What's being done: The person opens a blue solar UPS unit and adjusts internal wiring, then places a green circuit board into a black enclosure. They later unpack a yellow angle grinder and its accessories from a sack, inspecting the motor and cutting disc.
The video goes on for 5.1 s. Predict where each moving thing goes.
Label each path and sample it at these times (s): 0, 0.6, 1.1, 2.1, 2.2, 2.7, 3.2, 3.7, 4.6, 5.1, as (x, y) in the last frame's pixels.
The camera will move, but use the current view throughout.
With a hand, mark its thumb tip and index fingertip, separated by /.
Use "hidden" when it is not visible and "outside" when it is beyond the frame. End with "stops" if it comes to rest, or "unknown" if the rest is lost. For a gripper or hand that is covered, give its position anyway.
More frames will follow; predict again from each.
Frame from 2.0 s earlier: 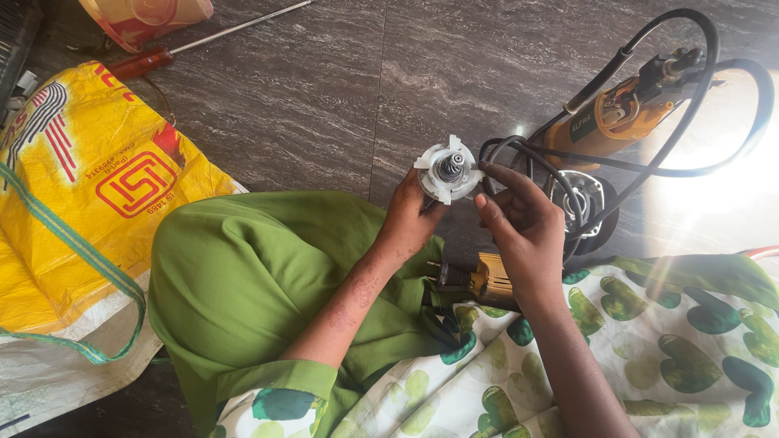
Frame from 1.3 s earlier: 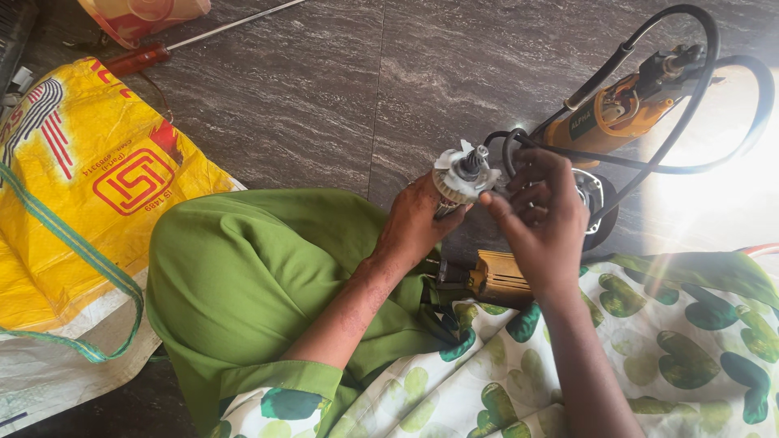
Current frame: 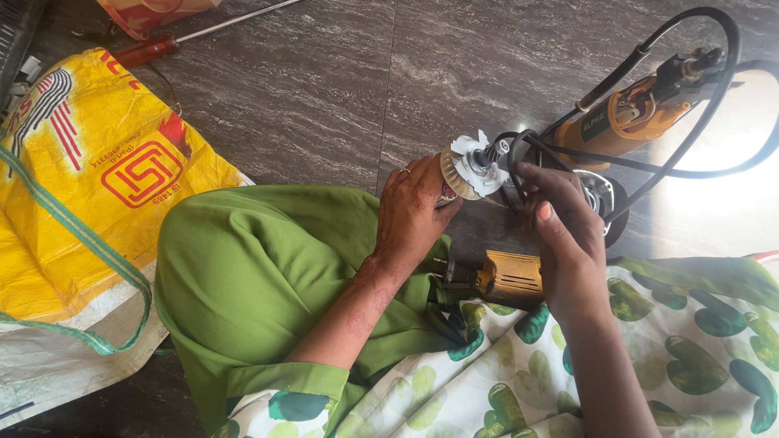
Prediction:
motor armature with white fan: (464, 175) (467, 179) (477, 192) (482, 213) (482, 208) (466, 193) (460, 186) (456, 180) (426, 170) (420, 171)
left hand: (459, 202)/(454, 167) (461, 205)/(457, 166) (474, 217)/(475, 172) (478, 234)/(479, 206) (478, 231)/(478, 201) (473, 213)/(467, 192) (471, 206)/(465, 186) (470, 201)/(465, 182) (426, 149)/(434, 133) (422, 152)/(422, 137)
right hand: (536, 210)/(519, 185) (507, 207)/(513, 158) (486, 220)/(520, 183) (477, 253)/(506, 168) (466, 240)/(516, 156) (499, 219)/(581, 144) (562, 198)/(620, 144) (559, 199)/(616, 144) (496, 245)/(483, 228) (456, 243)/(464, 224)

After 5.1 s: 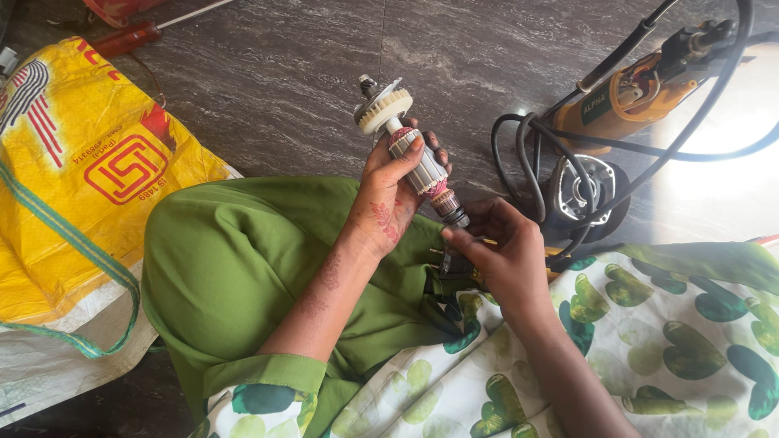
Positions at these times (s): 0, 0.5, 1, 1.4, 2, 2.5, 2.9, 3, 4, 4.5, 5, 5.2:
motor armature with white fan: (415, 158) (378, 156) (355, 120) (348, 117) (341, 135) stops
grinder gear head with cutting disc: (585, 192) (582, 187) (590, 178) (581, 179) (493, 207) (473, 215) (472, 211) (472, 207) (428, 174) (434, 181) (424, 193) (430, 202)
yellow angle grinder body with black cord: (622, 97) (622, 97) (622, 97) (622, 97) (622, 97) (622, 97) (622, 97) (622, 97) (641, 98) stops
yellow vented grinder end cover: (487, 273) (487, 273) (487, 273) (487, 273) (487, 273) (487, 273) (487, 273) (487, 273) (585, 233) (603, 245) stops
left hand: (416, 138)/(417, 122) (399, 141)/(376, 114) (367, 138)/(344, 99) (359, 134)/(331, 92) (465, 185)/(417, 153) (450, 193)/(429, 171) (429, 182)/(448, 183) (427, 173)/(450, 176) (376, 150)/(401, 143) (387, 154)/(408, 150) (382, 157)/(409, 159) (386, 159)/(406, 166)
right hand: (453, 232)/(461, 211) (569, 210)/(595, 192) (589, 207)/(605, 201) (591, 198)/(615, 187) (500, 235)/(506, 219) (486, 249)/(487, 226) (483, 260)/(468, 240) (482, 260)/(461, 239) (584, 182)/(598, 170) (477, 230)/(518, 180) (456, 249)/(453, 205) (444, 281)/(492, 168)

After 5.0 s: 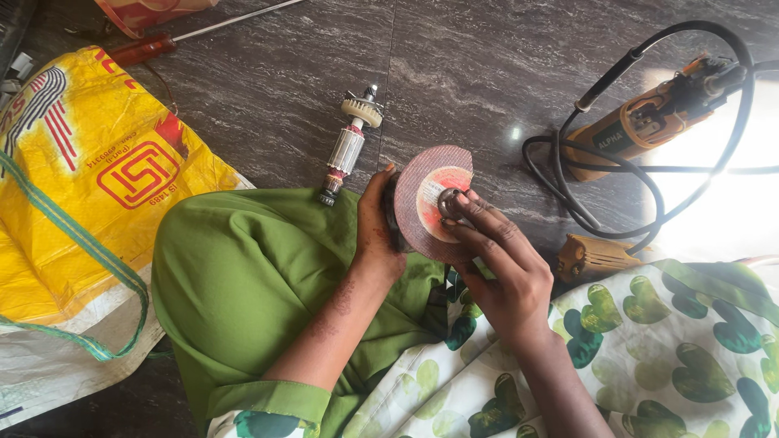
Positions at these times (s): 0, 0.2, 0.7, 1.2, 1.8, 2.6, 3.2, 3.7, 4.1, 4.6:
grinder gear head with cutting disc: (431, 204) (437, 214) (447, 224) (445, 226) (443, 210) (459, 249) (446, 220) (443, 211) (445, 214) (464, 232)
left hand: (386, 169)/(412, 172) (390, 171)/(409, 179) (430, 174)/(424, 191) (433, 181)/(423, 198) (413, 160)/(419, 185) (443, 187)/(455, 209) (413, 168)/(429, 199) (401, 163)/(424, 186) (405, 162)/(416, 198) (465, 193)/(459, 193)
right hand: (457, 260)/(456, 217) (445, 291)/(495, 183) (471, 248)/(489, 196) (487, 228)/(489, 200) (510, 224)/(509, 178) (488, 240)/(500, 198) (465, 248)/(475, 219) (459, 259)/(475, 224) (472, 242)/(475, 217) (495, 231)/(504, 213)

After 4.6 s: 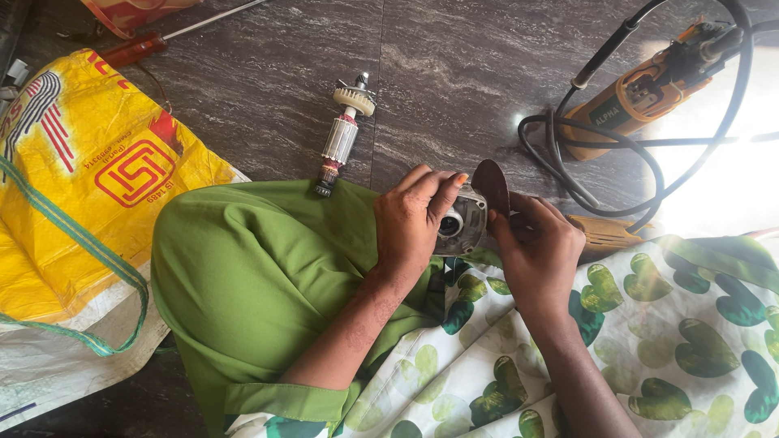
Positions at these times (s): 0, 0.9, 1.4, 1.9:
grinder gear head with cutting disc: (463, 217) (437, 187) (441, 189) (472, 198)
left hand: (461, 177)/(456, 178) (372, 142)/(402, 162) (380, 145)/(411, 161) (450, 164)/(458, 168)
right hand: (494, 214)/(503, 196) (511, 200)/(509, 169) (446, 251)/(490, 165) (473, 216)/(512, 181)

